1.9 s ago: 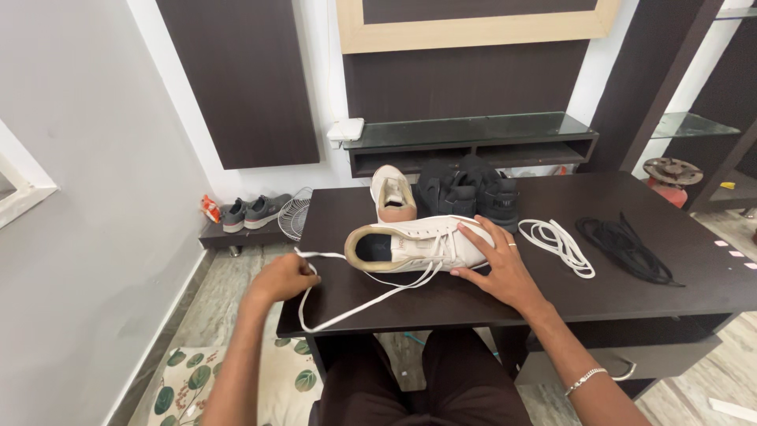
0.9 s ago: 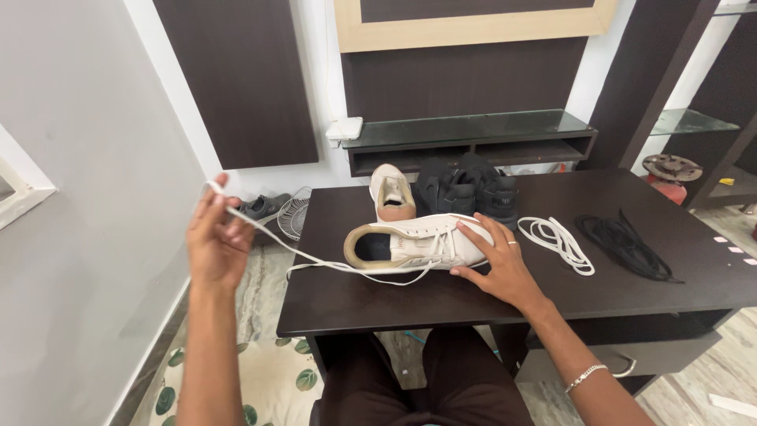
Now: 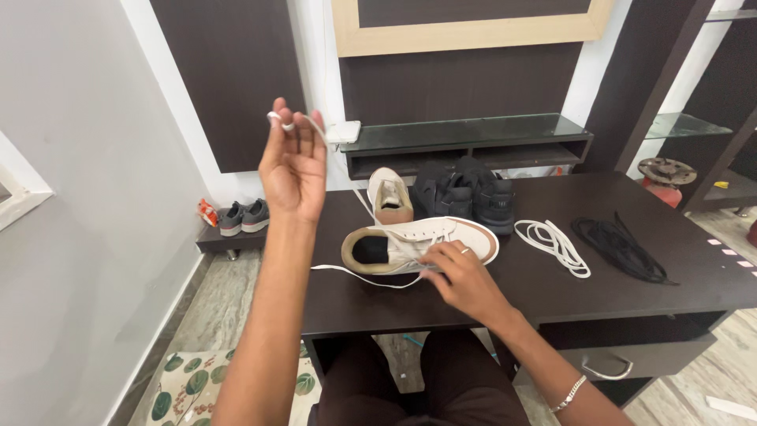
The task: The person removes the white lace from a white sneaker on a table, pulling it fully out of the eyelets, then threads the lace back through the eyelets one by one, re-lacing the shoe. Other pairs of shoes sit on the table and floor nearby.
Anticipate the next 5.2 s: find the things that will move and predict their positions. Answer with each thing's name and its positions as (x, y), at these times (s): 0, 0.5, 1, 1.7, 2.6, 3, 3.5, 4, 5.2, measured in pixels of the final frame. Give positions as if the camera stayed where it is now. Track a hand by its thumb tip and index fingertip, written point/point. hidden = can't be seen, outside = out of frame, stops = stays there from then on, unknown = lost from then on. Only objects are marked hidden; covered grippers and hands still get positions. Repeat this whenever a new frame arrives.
white shoelace: (364, 207) (368, 216) (365, 247) (378, 213) (465, 213) (475, 253) (453, 248) (446, 263) (428, 273)
left hand: (273, 121)/(280, 104) (258, 131)/(265, 113) (322, 130)/(334, 117) (281, 141)/(286, 132) (380, 194)/(388, 193) (385, 200)/(395, 200) (451, 232)/(442, 224) (419, 252)/(415, 227) (419, 229)/(418, 228)
right hand: (421, 277)/(422, 260) (439, 262)/(440, 255) (456, 232)/(457, 227) (436, 231)/(429, 224) (534, 205)/(521, 206) (518, 244)/(520, 240) (455, 228)/(451, 223) (448, 244)/(447, 237) (425, 239)/(433, 241)

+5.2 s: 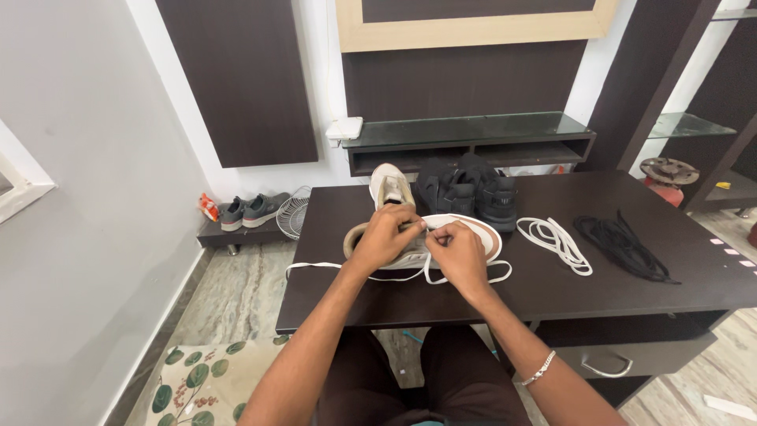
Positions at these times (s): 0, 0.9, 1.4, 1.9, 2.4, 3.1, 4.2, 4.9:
white shoelace: (431, 270) (431, 267) (429, 249) (429, 237) (409, 221) (377, 220) (430, 240) (428, 233)
left hand: (422, 225)/(421, 225) (429, 223)/(422, 219) (399, 190)/(397, 195) (357, 179)/(371, 185) (296, 186)/(301, 183) (239, 216)/(242, 211) (425, 228)/(423, 224) (409, 207)/(405, 205)
right hand: (427, 236)/(435, 238) (428, 237)/(435, 235) (477, 238)/(480, 235) (474, 252)/(482, 232) (476, 248)/(482, 221) (474, 247)/(480, 220) (457, 278)/(474, 224) (456, 275)/(468, 225)

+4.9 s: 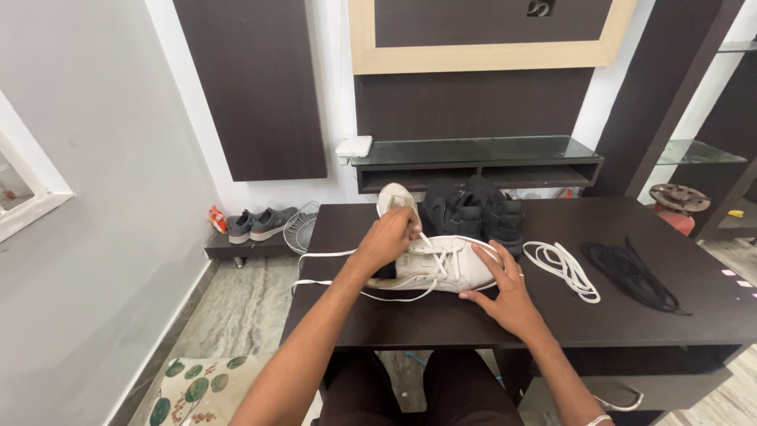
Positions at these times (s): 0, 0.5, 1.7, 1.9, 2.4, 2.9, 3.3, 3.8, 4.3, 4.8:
white shoelace: (433, 253) (434, 258) (435, 258) (435, 257) (429, 257) (412, 249) (406, 245) (432, 261) stops
left hand: (415, 227)/(411, 225) (428, 234)/(429, 231) (419, 239)/(412, 235) (416, 238)/(406, 233) (394, 239)/(385, 234) (341, 239)/(335, 240) (327, 225)/(316, 232) (374, 246)/(369, 238) (425, 246)/(424, 243) (417, 239)/(419, 237)
right hand: (461, 297)/(473, 247) (460, 297)/(473, 247) (461, 282)/(470, 241) (459, 289)/(464, 244) (457, 287)/(464, 244) (462, 284)/(469, 243) (461, 284)/(469, 245) (465, 284)/(468, 261) (434, 299)/(431, 289) (430, 302)/(431, 293)

